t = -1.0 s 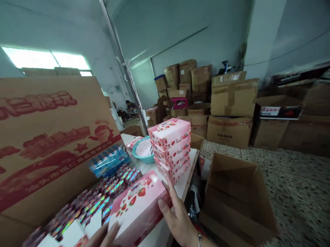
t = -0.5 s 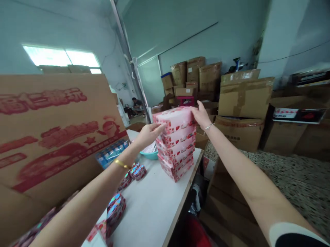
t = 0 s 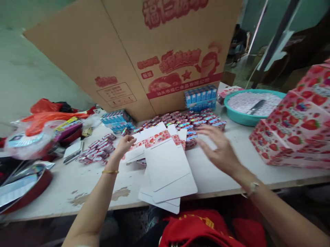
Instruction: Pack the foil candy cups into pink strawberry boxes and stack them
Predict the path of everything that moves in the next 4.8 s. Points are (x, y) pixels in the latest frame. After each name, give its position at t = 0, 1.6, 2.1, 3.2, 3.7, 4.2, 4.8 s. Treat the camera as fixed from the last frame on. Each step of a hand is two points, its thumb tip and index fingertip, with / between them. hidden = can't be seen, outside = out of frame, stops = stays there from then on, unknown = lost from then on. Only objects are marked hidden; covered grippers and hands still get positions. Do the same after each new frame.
pink strawberry box: (164, 158) (140, 148) (156, 156) (153, 161) (163, 151) (237, 155) (230, 161)
right hand: (198, 139)/(196, 133) (156, 122)/(161, 131) (164, 161)/(158, 137) (162, 164)/(171, 140) (177, 164)/(164, 131) (213, 181)/(188, 162) (255, 152)/(261, 142)

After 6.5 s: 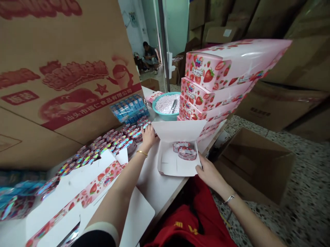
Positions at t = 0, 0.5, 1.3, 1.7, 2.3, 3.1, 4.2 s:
bunch of foil candy cups: (146, 128) (174, 162) (197, 168) (186, 169) stops
bunch of foil candy cups: hidden hidden hidden (128, 146) (132, 146) (172, 147) (176, 149)
left hand: (158, 134)/(156, 126) (163, 170)/(165, 149) (181, 150)/(177, 143) (135, 147)/(123, 139) (137, 147)/(129, 139) (171, 155)/(174, 142) (163, 162)/(163, 144)

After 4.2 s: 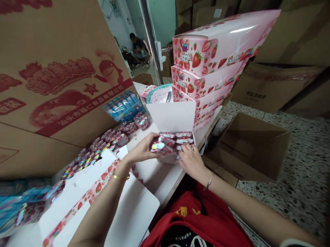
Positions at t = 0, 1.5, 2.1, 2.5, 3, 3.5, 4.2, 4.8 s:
bunch of foil candy cups: (161, 147) (169, 155) (169, 155) hidden hidden hidden hidden hidden
left hand: (161, 154)/(160, 137) (168, 151)/(154, 138) (160, 145)/(156, 137) (153, 146)/(160, 141) (179, 164)/(173, 143) (175, 155)/(170, 139) (175, 161)/(173, 143) (172, 161)/(172, 148)
right hand: (177, 158)/(179, 155) (184, 152)/(195, 133) (176, 162)/(179, 137) unknown

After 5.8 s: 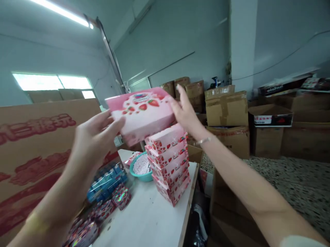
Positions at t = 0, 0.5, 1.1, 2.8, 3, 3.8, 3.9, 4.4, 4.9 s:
pink strawberry box: (143, 115) (165, 125) (154, 131) stops
left hand: (127, 127)/(124, 117) (147, 124)/(148, 123) outside unknown
right hand: (170, 100)/(177, 84) (175, 110)/(175, 104) outside unknown

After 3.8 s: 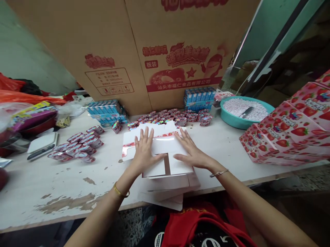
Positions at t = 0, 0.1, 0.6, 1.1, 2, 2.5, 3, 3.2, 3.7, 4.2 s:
pink strawberry box: (164, 155) (164, 154) (165, 155) (167, 155) (225, 153) (222, 149) (222, 147) (224, 143) (226, 142) (230, 139)
bunch of foil candy cups: (205, 119) (205, 119) (205, 119) (205, 119) (206, 114) (206, 113) (199, 118) (228, 135) (257, 131) (257, 131)
left hand: (165, 153)/(154, 129) (165, 151)/(150, 128) (160, 158)/(144, 138) (160, 155)/(138, 138) (211, 119)/(206, 106) (208, 115)/(204, 112) (199, 123)/(195, 115) (222, 143)/(218, 131) (212, 115)/(210, 114) (195, 117)/(194, 109)
right hand: (174, 157)/(174, 134) (179, 168)/(175, 138) (177, 156)/(187, 133) (179, 155)/(188, 132) (236, 146)/(239, 141) (247, 161)/(239, 152) (243, 158)/(243, 148) (242, 156)/(240, 146) (249, 155)/(249, 145) (245, 147)/(257, 138)

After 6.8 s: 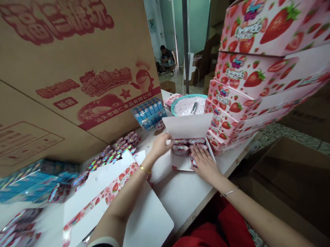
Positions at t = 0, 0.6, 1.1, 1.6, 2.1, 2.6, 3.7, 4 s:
bunch of foil candy cups: hidden (139, 133) (184, 150) (184, 157) (182, 161) (182, 161) hidden hidden
left hand: (170, 141)/(169, 137) (144, 139)/(140, 131) (186, 159)/(184, 142) (183, 166)/(183, 149) (175, 147)/(169, 141) (176, 148)/(171, 137) (192, 168)/(188, 149) (189, 166)/(182, 147)
right hand: (192, 163)/(190, 147) (190, 164)/(187, 150) (192, 162)/(193, 151) (192, 163)/(194, 151) (196, 159)/(203, 142) (191, 168)/(197, 145) (208, 169)/(217, 148) (211, 169)/(213, 146)

